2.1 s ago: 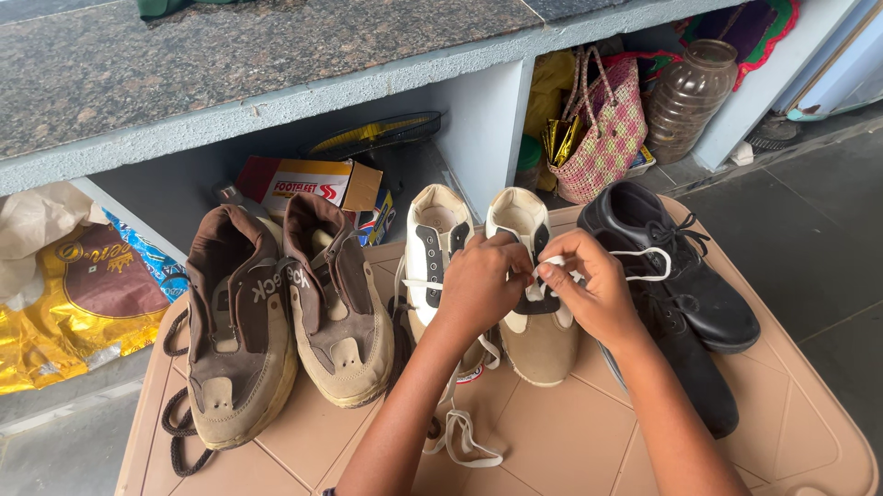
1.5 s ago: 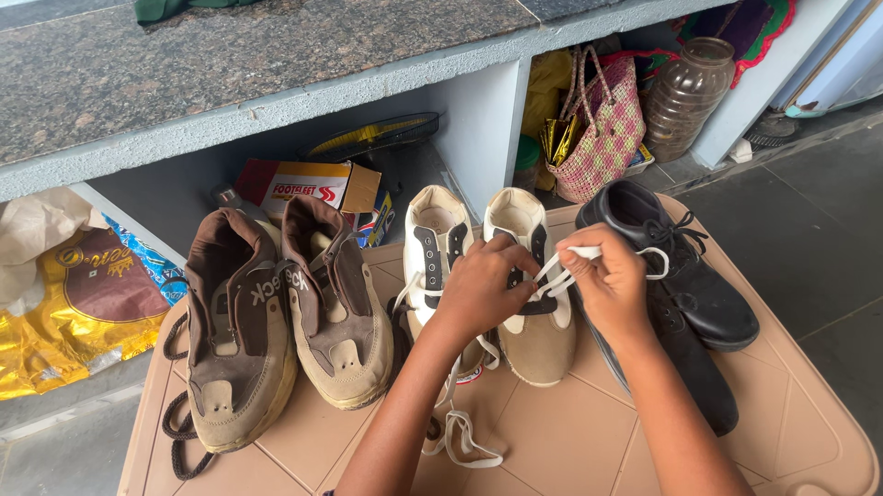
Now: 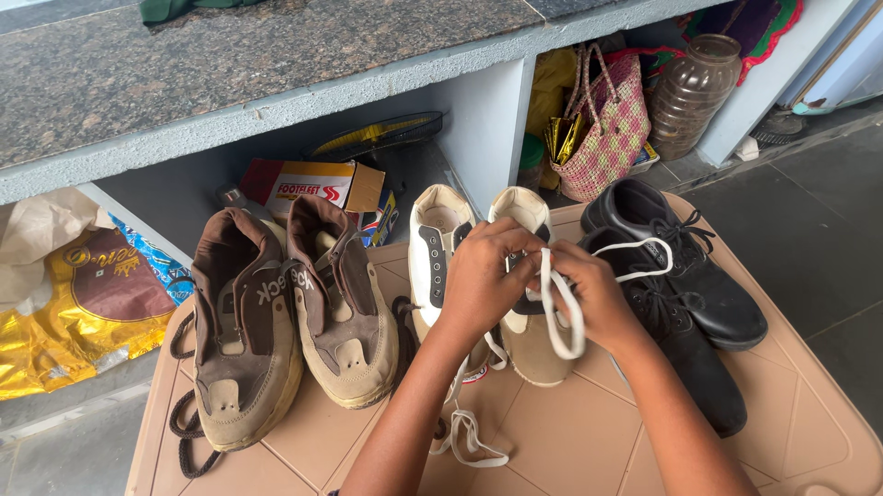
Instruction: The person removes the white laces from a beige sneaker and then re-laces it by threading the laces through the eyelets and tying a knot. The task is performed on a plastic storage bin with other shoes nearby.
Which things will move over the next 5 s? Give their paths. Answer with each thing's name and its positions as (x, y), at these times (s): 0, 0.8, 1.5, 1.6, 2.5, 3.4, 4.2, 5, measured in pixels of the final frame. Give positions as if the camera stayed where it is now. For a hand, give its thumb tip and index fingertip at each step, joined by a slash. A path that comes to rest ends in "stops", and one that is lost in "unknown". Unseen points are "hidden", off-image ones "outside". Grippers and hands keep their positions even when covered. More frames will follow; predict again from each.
white shoelace: (556, 292) (573, 285) (540, 286) (540, 286) (548, 277) (531, 279) (543, 285) (543, 276)
left hand: (534, 261)/(539, 252) (530, 280)/(535, 279) (530, 255)/(535, 246) (527, 256)/(533, 244) (528, 297)/(528, 278) (505, 257)/(521, 240) (538, 289)/(536, 264) (489, 220)/(485, 220)
right hand: (535, 286)/(531, 272) (566, 258)/(567, 243) (546, 274)/(541, 260) (551, 275)/(541, 257) (563, 268)/(557, 255) (551, 265)/(547, 247) (563, 265)/(561, 253) (544, 277)/(539, 274)

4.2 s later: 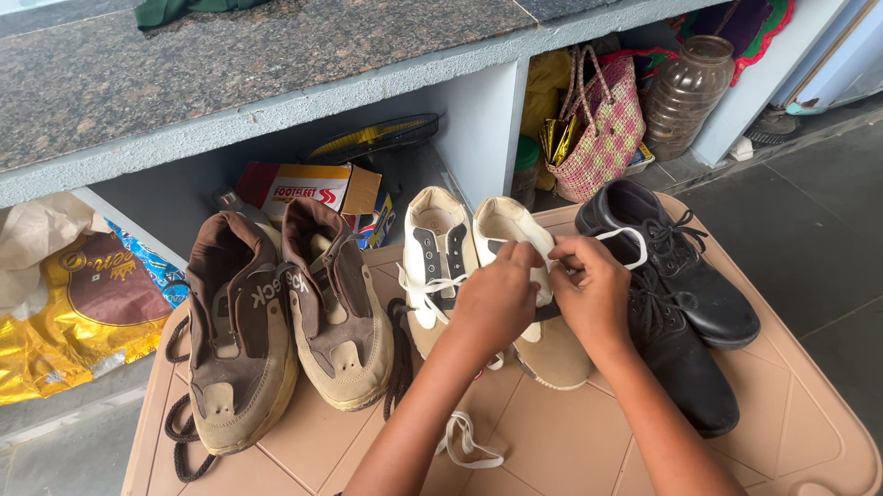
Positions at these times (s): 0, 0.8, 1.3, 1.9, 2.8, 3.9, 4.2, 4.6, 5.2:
white shoelace: (538, 285) (537, 277) (543, 253) (511, 225) (521, 235) (517, 256) (517, 255) (518, 266) (458, 331)
beige and white sneaker: (538, 309) (532, 304) (529, 305) (530, 304) (541, 309) (531, 311) (530, 308) (527, 310) (516, 304)
left hand: (534, 290)/(532, 264) (484, 220)/(479, 221) (529, 268)/(519, 239) (516, 228)/(502, 237) (520, 239)/(505, 245) (506, 252)/(510, 237) (504, 243)/(509, 230) (511, 251)/(511, 239) (458, 278)/(470, 266)
right hand: (558, 265)/(556, 253) (539, 278)/(534, 274) (551, 257)/(558, 254) (525, 281)/(533, 271) (565, 246)/(564, 252) (533, 311)/(529, 290) (533, 287)/(538, 283) (544, 270)/(537, 263) (503, 315)/(491, 272)

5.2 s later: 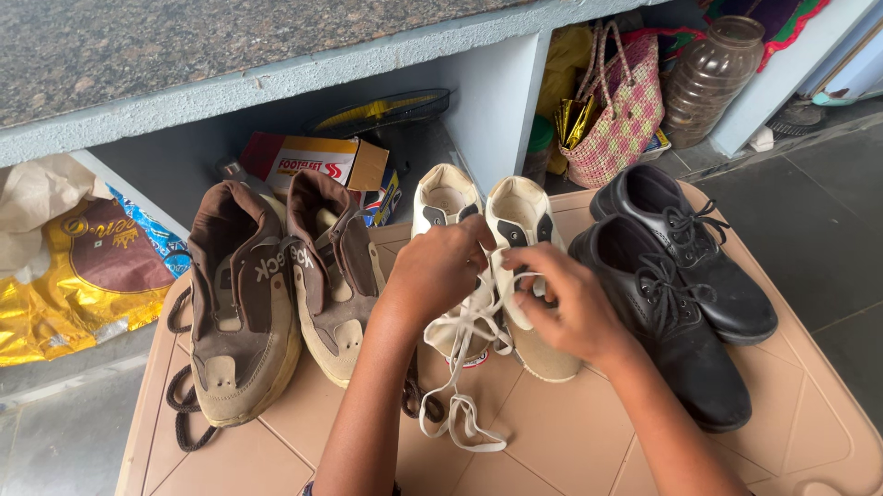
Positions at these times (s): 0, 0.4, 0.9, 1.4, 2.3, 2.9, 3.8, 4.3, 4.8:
white shoelace: (477, 306) (447, 337) (541, 266) (591, 246) (560, 269) (558, 225) stops
white shoelace: (462, 405) (462, 405) (462, 405) (462, 405) (467, 361) (470, 360) (472, 351) (457, 340) (454, 346)
left hand: (473, 259)/(486, 248) (467, 231)/(468, 226) (499, 292)/(502, 228) (494, 271)/(478, 249) (473, 252)/(481, 254) (496, 266)/(489, 251) (443, 281)/(452, 279) (423, 313)/(416, 288) (429, 297)/(432, 281)
right hand: (518, 297)/(508, 254) (489, 330)/(469, 315) (569, 254)/(566, 240) (622, 229)/(622, 214) (566, 266)/(587, 236) (521, 272)/(527, 229) (539, 265)/(536, 256) (494, 300)/(482, 289) (481, 305)/(478, 287)

